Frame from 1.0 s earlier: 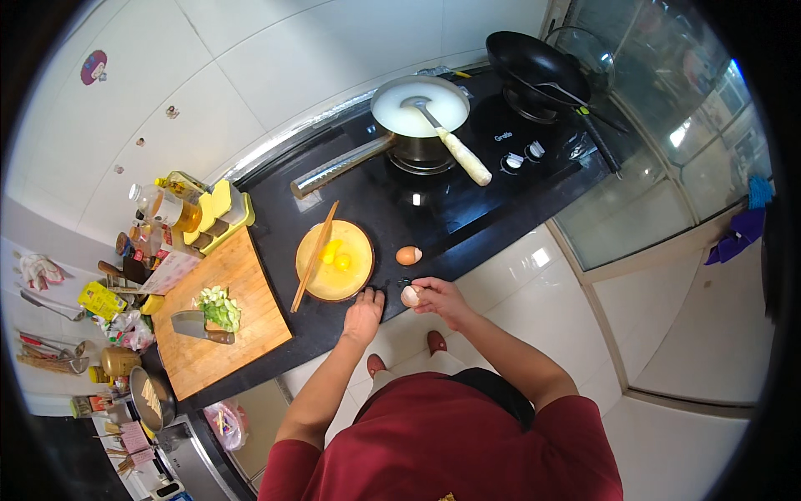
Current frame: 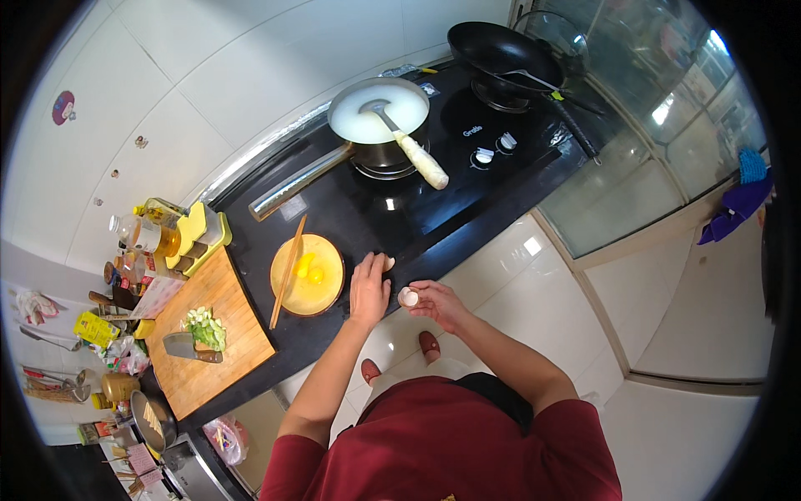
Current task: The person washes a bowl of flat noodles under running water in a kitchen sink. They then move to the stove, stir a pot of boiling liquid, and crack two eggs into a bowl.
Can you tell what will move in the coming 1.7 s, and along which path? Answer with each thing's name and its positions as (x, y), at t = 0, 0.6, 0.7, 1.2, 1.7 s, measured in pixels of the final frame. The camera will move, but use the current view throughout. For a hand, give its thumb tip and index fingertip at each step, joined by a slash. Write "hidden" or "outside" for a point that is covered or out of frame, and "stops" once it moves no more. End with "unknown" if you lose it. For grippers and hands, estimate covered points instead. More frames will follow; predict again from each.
cracked brown eggshell: (408, 297) (402, 288) (391, 294) (310, 361) (245, 454)
cracked brown eggshell: (387, 263) (375, 285) (369, 292) (306, 373) (255, 459)
left hand: (386, 282)/(382, 256) (383, 294)/(369, 271) (378, 301)/(361, 278) (317, 382)/(295, 369) (262, 465)/(233, 455)
right hand: (420, 287)/(410, 285) (410, 282)/(403, 277) (399, 286)/(391, 282) (316, 358)/(309, 348) (244, 455)/(239, 447)

